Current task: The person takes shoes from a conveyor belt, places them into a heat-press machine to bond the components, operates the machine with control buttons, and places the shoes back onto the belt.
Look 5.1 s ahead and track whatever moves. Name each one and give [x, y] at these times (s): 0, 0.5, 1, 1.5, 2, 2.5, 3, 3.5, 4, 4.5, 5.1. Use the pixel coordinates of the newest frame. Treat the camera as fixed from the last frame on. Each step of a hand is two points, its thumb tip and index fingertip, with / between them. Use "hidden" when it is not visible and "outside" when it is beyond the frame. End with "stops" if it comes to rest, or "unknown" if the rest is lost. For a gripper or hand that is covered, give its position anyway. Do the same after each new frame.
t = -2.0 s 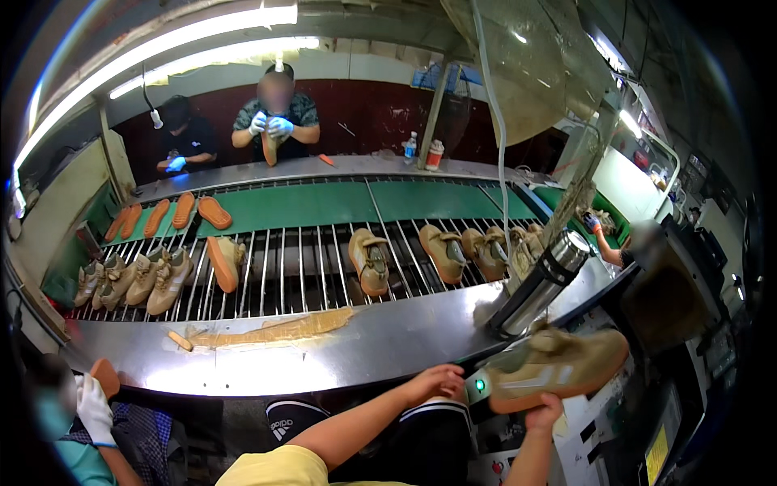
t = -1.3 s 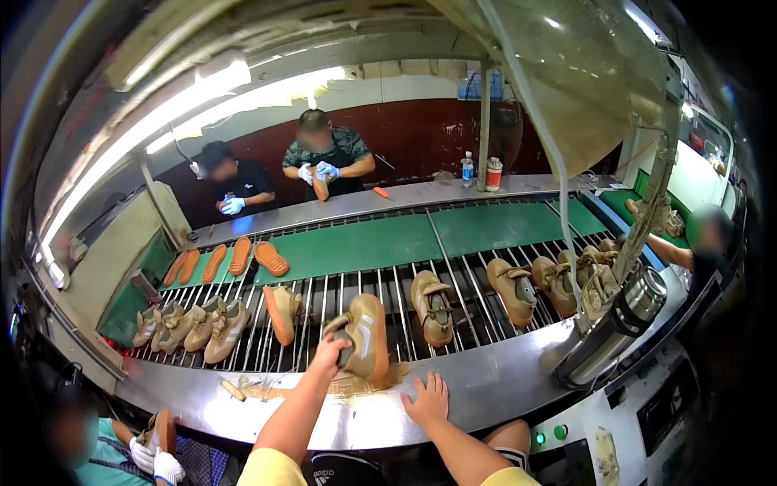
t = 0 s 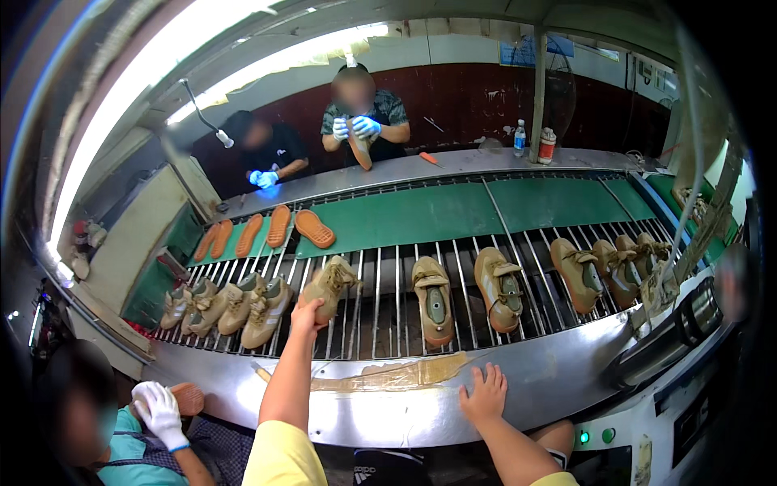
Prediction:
tan sneaker with gum sole: [325, 289] [415, 432] outside outside hidden [704, 416] hidden hidden hidden hidden hidden
left hand: [322, 301]/[315, 294] [356, 467]/[383, 445] [441, 456]/[462, 461] [523, 443]/[533, 446] [423, 397]/[423, 397] [426, 409]/[426, 409] [525, 435]/[524, 423] [527, 448]/[531, 444] [383, 444]/[385, 444] outside/[554, 485] [388, 449]/[374, 409]
right hand: [464, 389]/[477, 370] [488, 383]/[465, 382] [518, 465]/[508, 465] outside unknown

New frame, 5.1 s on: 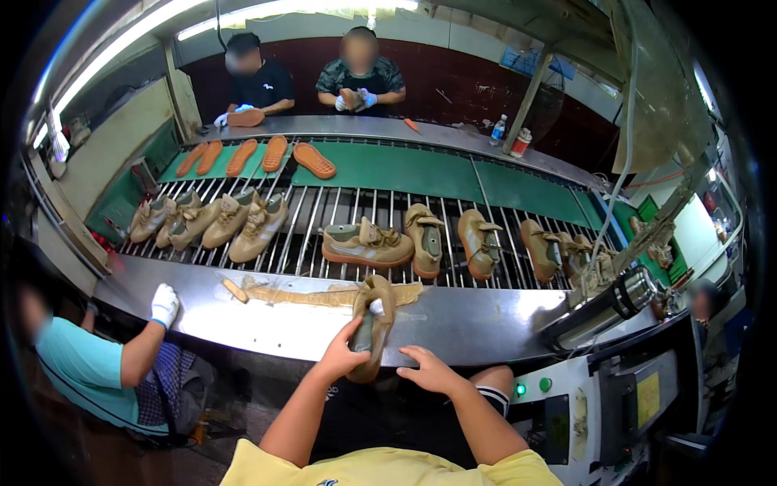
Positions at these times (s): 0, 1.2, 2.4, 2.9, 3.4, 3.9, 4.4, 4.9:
tan sneaker with gum sole: [367, 245] [359, 245] [576, 460] outside outside outside outside outside
left hand: [370, 356]/[358, 319] [341, 251]/[330, 232] [492, 402]/[488, 404] [419, 342]/[416, 346] [439, 352]/[434, 358] [510, 432]/[502, 435] outside [379, 378]/[374, 364]
right hand: [401, 371]/[403, 347] [442, 345]/[447, 334] outside/[579, 467] unknown

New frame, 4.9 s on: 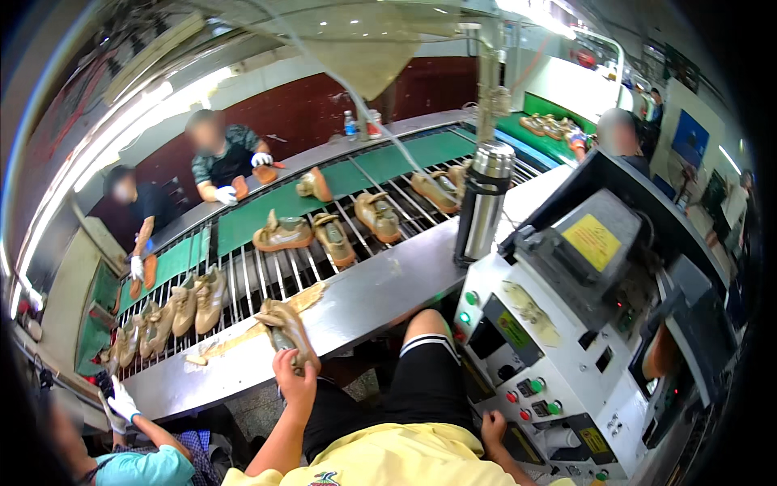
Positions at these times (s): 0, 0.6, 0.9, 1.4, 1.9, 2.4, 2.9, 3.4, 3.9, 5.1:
tan sneaker with gum sole: hidden [589, 252] [589, 252] [605, 263] [606, 237] [558, 271] [255, 308] [247, 286] [253, 276] [253, 276]
tan sneaker with gum sole: [289, 337] [283, 316] [268, 279] [269, 267] [278, 262] stops
tan sneaker with gum sole: [283, 233] [283, 233] [283, 233] [283, 233] [283, 233] [283, 233] [283, 233] [283, 233] [293, 221] [355, 293]
left hand: [308, 364]/[295, 354] [307, 335]/[274, 328] [282, 290]/[257, 282] [288, 309]/[269, 300] [300, 325]/[289, 313] [359, 351]/[354, 337] [240, 345]/[248, 335] [249, 294]/[238, 288] [290, 232]/[274, 238] [330, 324]/[339, 304]
right hand: [485, 413]/[488, 420] [460, 343]/[464, 346] [557, 293]/[572, 272] [594, 256]/[622, 256] [585, 250]/[621, 255] [526, 291]/[550, 273] [372, 313]/[371, 295] [416, 323]/[416, 316] [414, 320]/[414, 318] [386, 300]/[393, 290]

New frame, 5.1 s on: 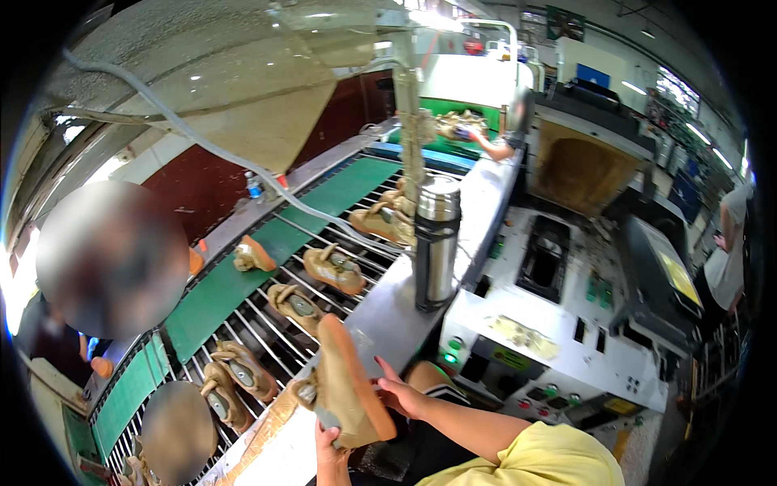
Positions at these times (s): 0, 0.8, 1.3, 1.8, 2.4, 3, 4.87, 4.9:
tan sneaker with gum sole: hidden [647, 297] [647, 297] [647, 283] [663, 288] [553, 361] hidden hidden
tan sneaker with gum sole: [345, 386] [577, 249] [549, 250] [545, 259] [545, 259] hidden hidden hidden
left hand: [337, 428]/[331, 401] [336, 424]/[338, 423] [323, 432]/[326, 432] [415, 358]/[419, 357] [346, 419]/[358, 413] [426, 416]/[440, 379] [287, 245]/[280, 242] [287, 245]/[281, 242]
right hand: [378, 380]/[375, 363] [579, 239]/[591, 225] [541, 241]/[562, 237] [635, 291]/[651, 274] [647, 296]/[666, 285] [558, 387]/[549, 354] [377, 372]/[377, 370] [377, 371]/[377, 369]

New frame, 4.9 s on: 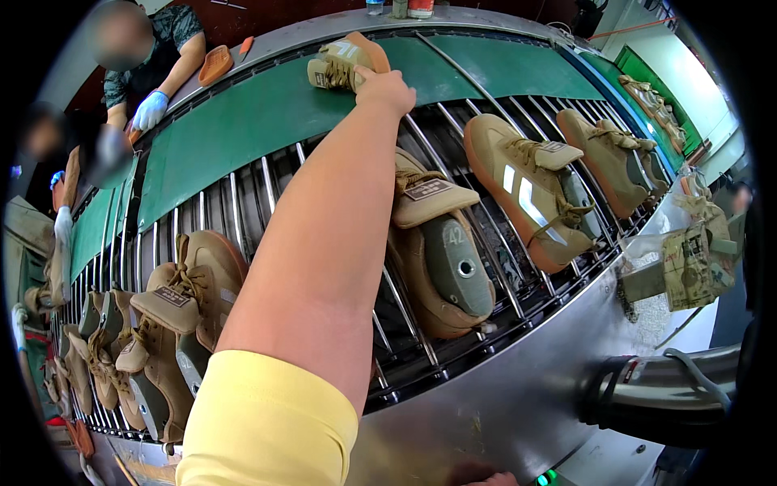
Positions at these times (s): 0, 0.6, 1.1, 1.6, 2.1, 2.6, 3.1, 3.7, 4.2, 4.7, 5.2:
tan sneaker with gum sole: [348, 63] [352, 77] [346, 91] [243, 484] hidden hidden hidden hidden hidden hidden hidden
left hand: [406, 91]/[395, 81] [361, 109]/[345, 67] [345, 107]/[323, 107] outside/[196, 409] unknown
right hand: outside outside [458, 481]/[460, 477] [470, 457]/[478, 442] unknown

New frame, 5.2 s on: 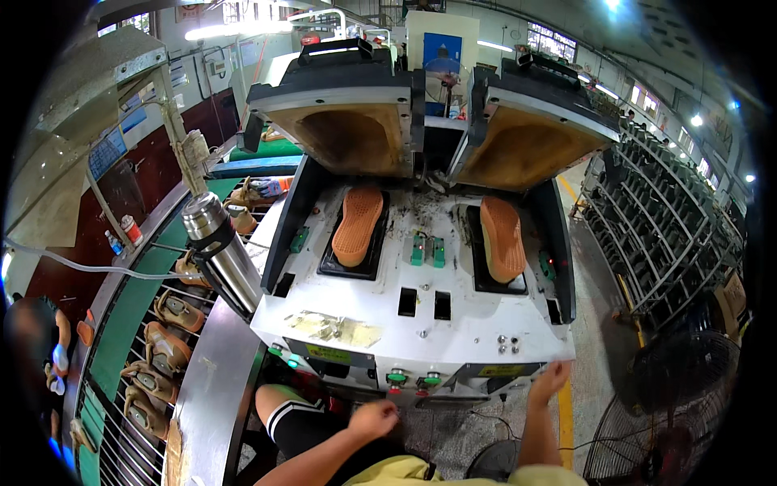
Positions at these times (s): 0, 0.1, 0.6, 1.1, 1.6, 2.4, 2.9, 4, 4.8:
tan sneaker with gum sole: [357, 226] [357, 226] [357, 226] [357, 226] [397, 213] [329, 251] [168, 458] [138, 431] [137, 428]
left hand: [394, 416]/[393, 413] [419, 418]/[419, 412] [374, 397]/[377, 397] [208, 473]/[212, 471] [221, 481]/[223, 481] [230, 454]/[226, 449] outside/[192, 467] [155, 432]/[142, 438] [169, 441]/[149, 444]
right hand: [554, 360]/[552, 362] [562, 391]/[555, 392] [463, 391]/[461, 395] [338, 271]/[341, 254] [388, 203]/[408, 198] [347, 260]/[348, 247] [235, 424]/[222, 407] [270, 396]/[278, 375] [264, 396]/[275, 380]

